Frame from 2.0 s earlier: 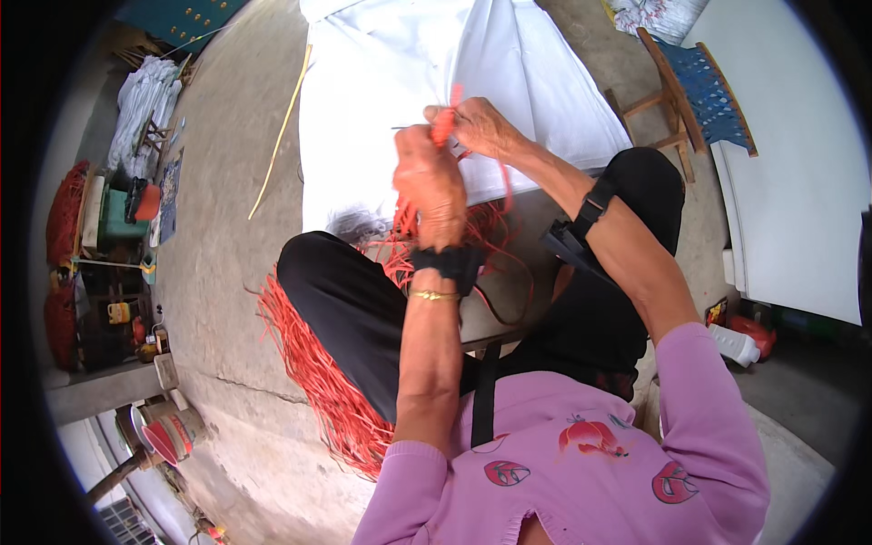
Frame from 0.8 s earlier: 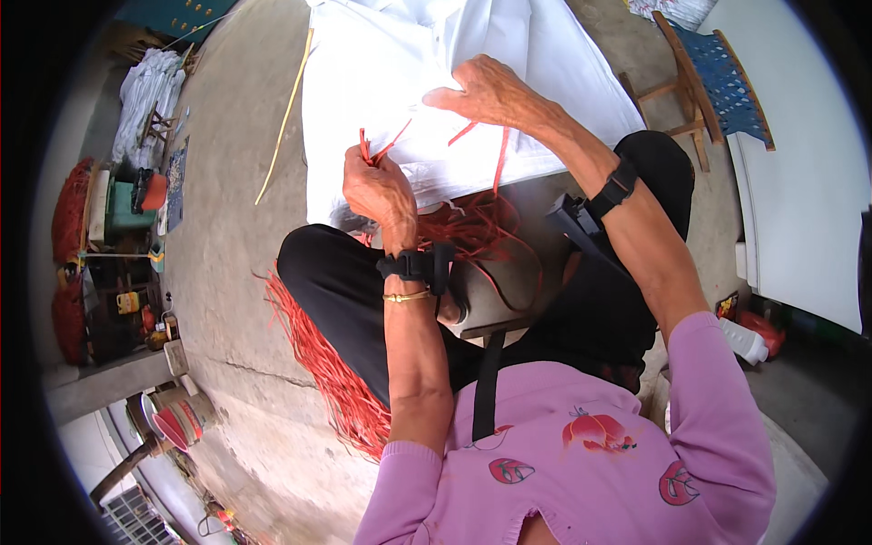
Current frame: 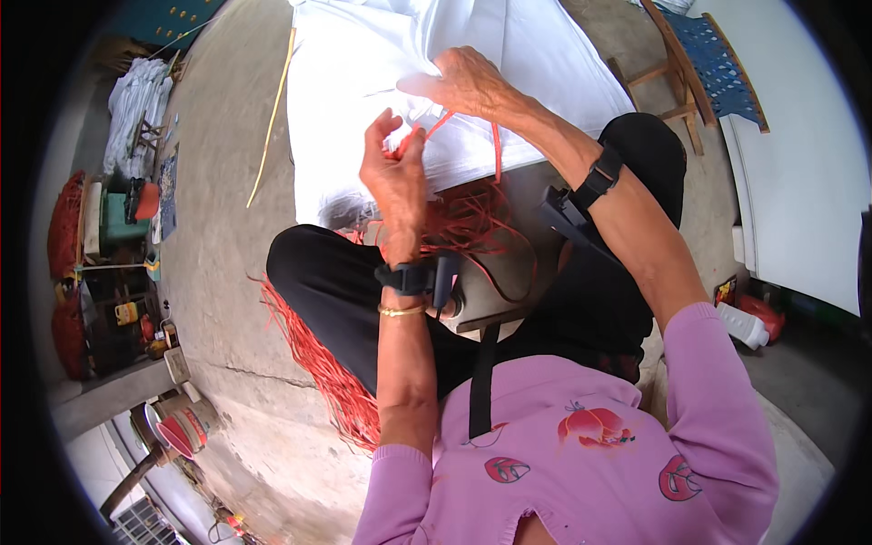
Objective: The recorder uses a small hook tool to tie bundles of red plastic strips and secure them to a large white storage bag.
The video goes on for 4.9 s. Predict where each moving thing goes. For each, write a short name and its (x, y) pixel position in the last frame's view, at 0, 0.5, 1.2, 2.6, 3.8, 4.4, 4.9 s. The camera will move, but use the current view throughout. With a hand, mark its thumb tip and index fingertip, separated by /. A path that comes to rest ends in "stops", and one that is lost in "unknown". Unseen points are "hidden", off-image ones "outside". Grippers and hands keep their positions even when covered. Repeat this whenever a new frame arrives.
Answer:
bundle of red plastic strips: (439, 211) (443, 200) (442, 185) (456, 184) (431, 168) (403, 152) (426, 143)
long metal threading needle: (386, 91) (403, 108) hidden (415, 101) hidden (437, 78) hidden
large white woven bag: (411, 52) (410, 61) (410, 55) (413, 57) (408, 19) (386, 7) (382, 7)
single red plastic strip: (496, 150) (502, 155) (506, 147) (514, 149) (449, 89) (458, 60) (425, 64)
left hand: (417, 129)/(388, 112) (387, 139)/(382, 127) (415, 82)/(414, 73) (402, 124)/(393, 114) (400, 70)/(392, 57) (376, 52)/(383, 58) (364, 41)/(367, 44)
right hand: (404, 91)/(447, 94) (427, 95)/(466, 97) (424, 88)/(466, 93) (437, 88)/(480, 87) (420, 90)/(420, 98) (442, 88)/(459, 93) (433, 72)/(433, 83)

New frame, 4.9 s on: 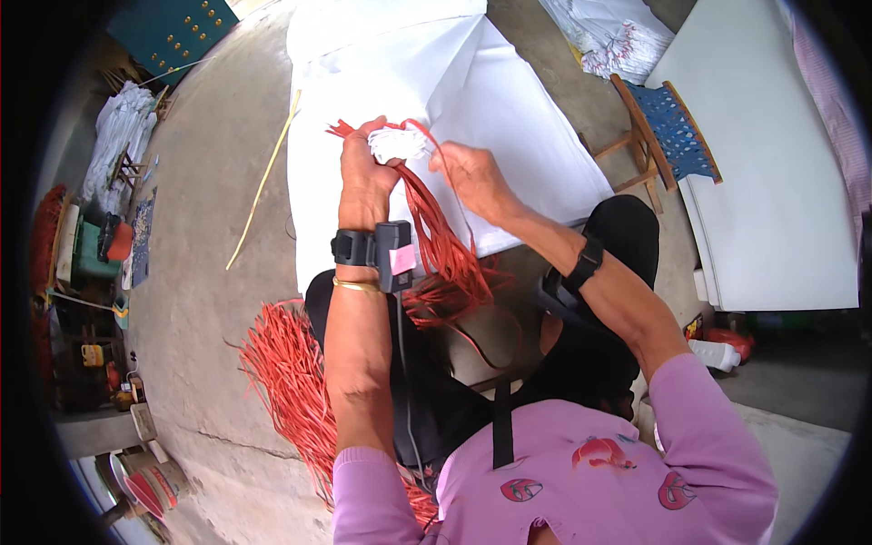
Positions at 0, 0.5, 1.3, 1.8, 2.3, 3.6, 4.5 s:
bundle of red plastic strips: (431, 222) (429, 235) (411, 232) (429, 255) (383, 258) (417, 247) (421, 244)
long metal threading needle: hidden hidden hidden (470, 192) outside (452, 236) (448, 206)
large white woven bag: (392, 82) (349, 106) (378, 106) (398, 120) outside outside hidden
single red plastic strip: (436, 147) (400, 179) (511, 269) (455, 188) hidden (377, 12) hidden
left hand: (379, 116)/(382, 120) (371, 158)/(374, 150) (340, 149)/(349, 138) (400, 164)/(396, 178) (341, 168)/(342, 167) (375, 160)/(386, 162) (361, 151)/(373, 152)
right hand: (445, 156)/(442, 166) (429, 193)/(431, 204) (654, 370)/(653, 379) (450, 168)/(471, 182) outside (452, 253)/(455, 260) (448, 237)/(443, 240)

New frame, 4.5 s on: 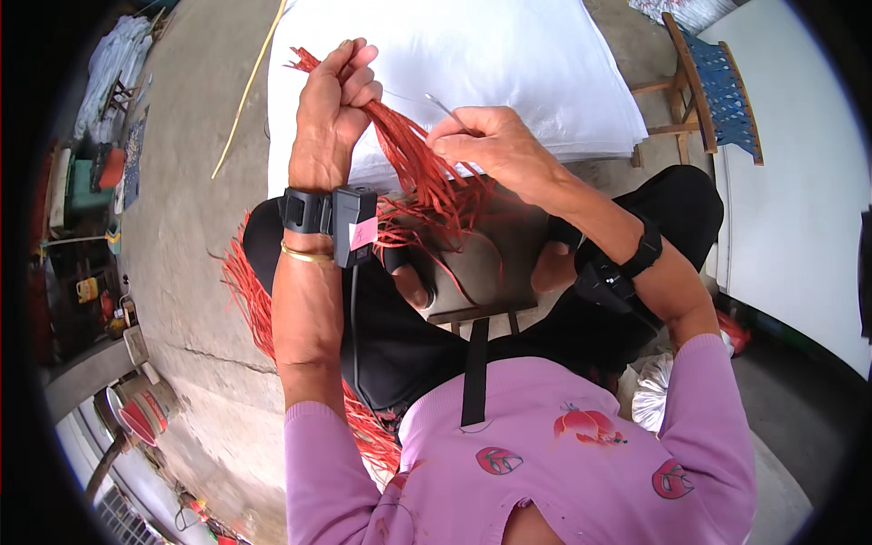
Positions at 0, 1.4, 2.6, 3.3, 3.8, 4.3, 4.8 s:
bundle of red plastic strips: (410, 153) (426, 163) (417, 174) (441, 169) (448, 200) (490, 200) (521, 191)
long metal threading needle: (444, 110) (460, 102) (468, 75) (464, 67) (561, 131) (560, 110) (587, 80)
large white woven bag: (456, 68) (456, 68) (456, 68) (456, 68) (460, 57) (454, 60) (460, 38)
single red plastic strip: hidden (439, 116) (451, 153) (475, 149) (588, 192) (585, 185) (600, 180)
left hand: (347, 43)/(362, 45) (412, 60)/(426, 63) (459, 80)/(466, 85) (437, 57)/(451, 64) (483, 110)/(477, 106) (532, 128)/(521, 118) (534, 106)/(531, 99)
right hand: (440, 147)/(435, 150) (454, 141)/(457, 152) (496, 82)/(491, 91) (519, 62)/(501, 84) (573, 118)/(595, 124) (578, 112)/(598, 112) (603, 99)/(615, 93)

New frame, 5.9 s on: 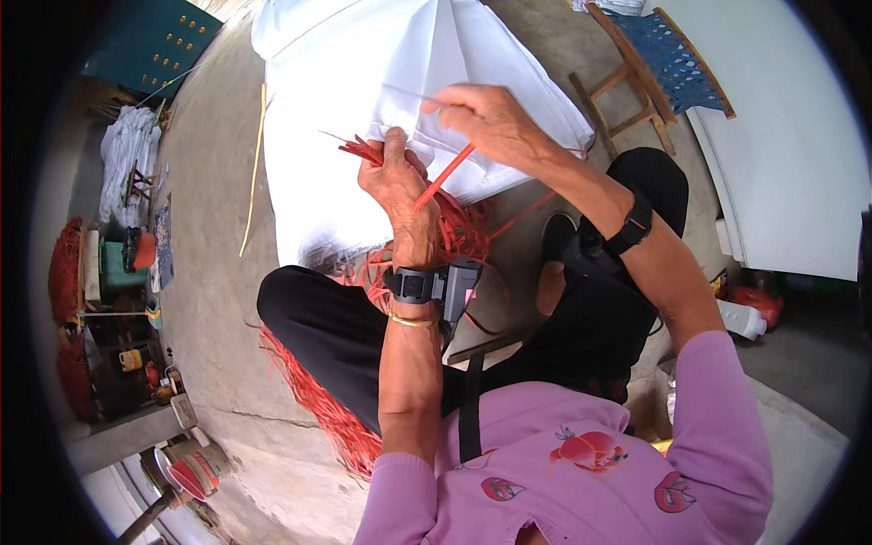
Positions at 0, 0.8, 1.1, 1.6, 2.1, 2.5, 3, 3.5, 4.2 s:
bundle of red plastic strips: (450, 215) (414, 239) (436, 237) (445, 239) (422, 248) (410, 250) (386, 259) (388, 256) (393, 251)
long metal threading needle: (410, 94) (418, 119) (438, 117) (385, 118) (403, 154) (342, 136) (363, 162) (352, 159) hidden
large white woven bag: (402, 89) (407, 94) (406, 92) (392, 89) (395, 104) (375, 97) (374, 110) (373, 99) (362, 91)
single red plastic strip: (450, 170) (529, 214) (551, 202) (504, 179) (543, 204) (504, 198) (519, 204) (501, 229) (480, 246)
left hand: (400, 129)/(396, 151) (457, 138)/(456, 126) (397, 166)/(396, 155) (408, 156)/(392, 139) (362, 173)/(359, 164) (353, 182)/(332, 167) (318, 190)/(311, 188) (336, 164)/(329, 161) (331, 164)/(327, 160)
right hand: (444, 117)/(438, 115) (437, 116)/(467, 124) (466, 107)/(504, 115) (414, 114)/(454, 135) (413, 147)/(451, 142) (370, 133)/(417, 146) (382, 149)/(428, 143) (363, 160)/(404, 142) (351, 135)/(395, 144)

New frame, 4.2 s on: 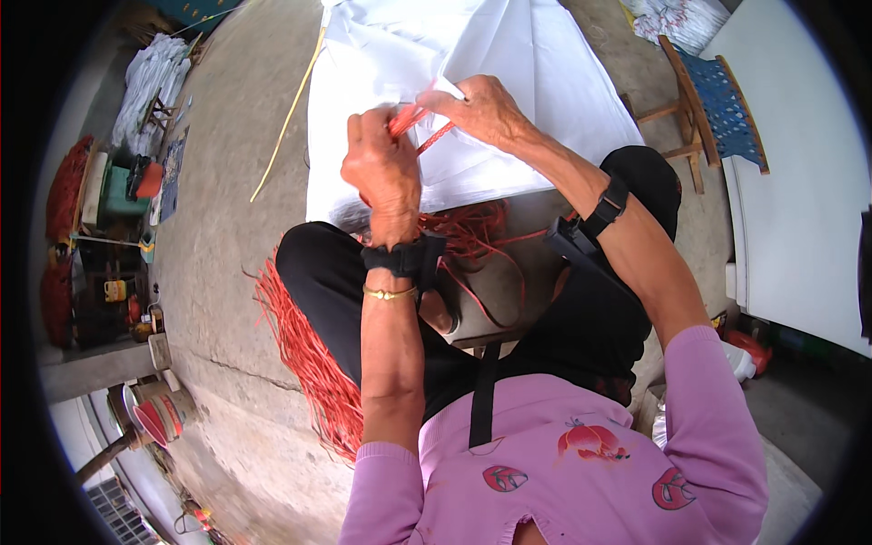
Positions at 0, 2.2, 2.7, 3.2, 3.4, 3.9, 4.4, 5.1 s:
bundle of red plastic strips: (439, 223) (437, 228) (432, 227) (448, 229) (434, 230) (439, 229) (456, 226) (448, 212)
long metal threading needle: hidden (395, 118) (385, 97) (399, 108) (404, 113) (396, 130) (393, 99) (422, 122)
large white woven bag: (436, 57) (437, 63) (430, 56) (433, 65) (431, 68) (427, 78) stops
single red plastic strip: (525, 237) (546, 186) (529, 181) (535, 186) (548, 193) (557, 202) (528, 183) (552, 192)
left hand: (394, 120)/(392, 114) (371, 121)/(368, 114) (382, 130)/(374, 128) (424, 138)/(403, 122) (383, 147)/(381, 141) (375, 135)/(372, 115) (437, 148)/(409, 127) (387, 140)/(384, 129)
right hand: (422, 96)/(460, 117) (409, 114)/(458, 108) (412, 95)/(451, 102) (425, 103)/(462, 110) (419, 106)/(469, 112) (417, 120)/(460, 118) (412, 92)/(462, 107) (443, 114)/(479, 112)

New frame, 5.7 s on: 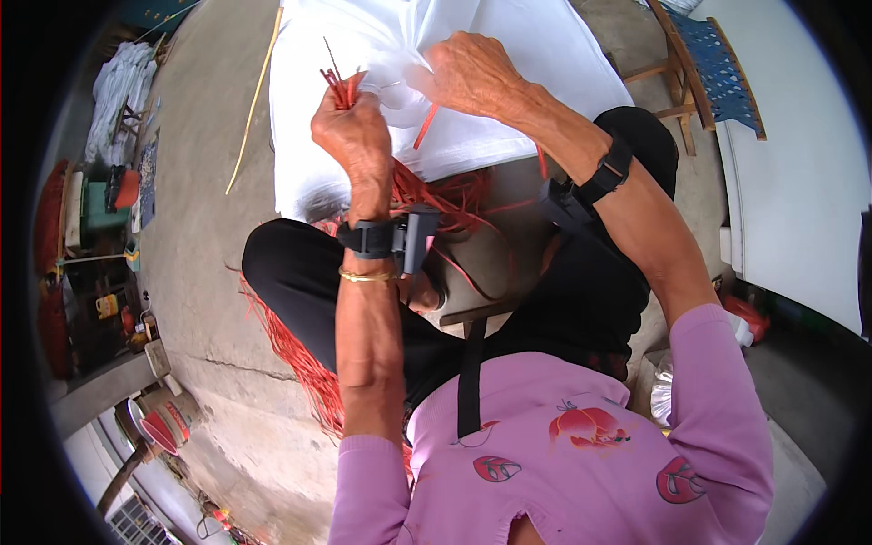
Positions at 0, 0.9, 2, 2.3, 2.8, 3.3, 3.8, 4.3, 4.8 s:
bundle of red plastic strips: (411, 187) (426, 193) (406, 190) (380, 158) (365, 141) (391, 143) (416, 145) (408, 158) (401, 154)
long metal threading needle: (392, 84) (367, 71) (364, 70) (363, 70) (380, 58) (392, 60) (420, 11) (644, 359) (784, 194)
large white woven bag: (392, 48) (398, 29) (371, 18) (353, 6) (325, 4) (348, 15) (372, 13) (363, 30) (362, 30)
single red plastic strip: (542, 161) (529, 158) (536, 123) (429, 50) (403, 49) (408, 47) (399, 29) (489, 166) (547, 62)
left hand: (361, 93)/(361, 78) (404, 82)/(398, 74) (384, 54)/(372, 35) (336, 57)/(332, 53) (291, 40)/(310, 37) (335, 40)/(350, 38) (356, 63)/(357, 62) (322, 72)/(334, 59) (323, 75)/(336, 60)
right hand: (422, 73)/(449, 76) (399, 72)/(423, 84) (415, 23)/(429, 13) outside (412, 79)/(411, 85) (395, 59)/(386, 68) (441, 30)/(436, 53) (680, 319)/(686, 358) (790, 215)/(785, 232)

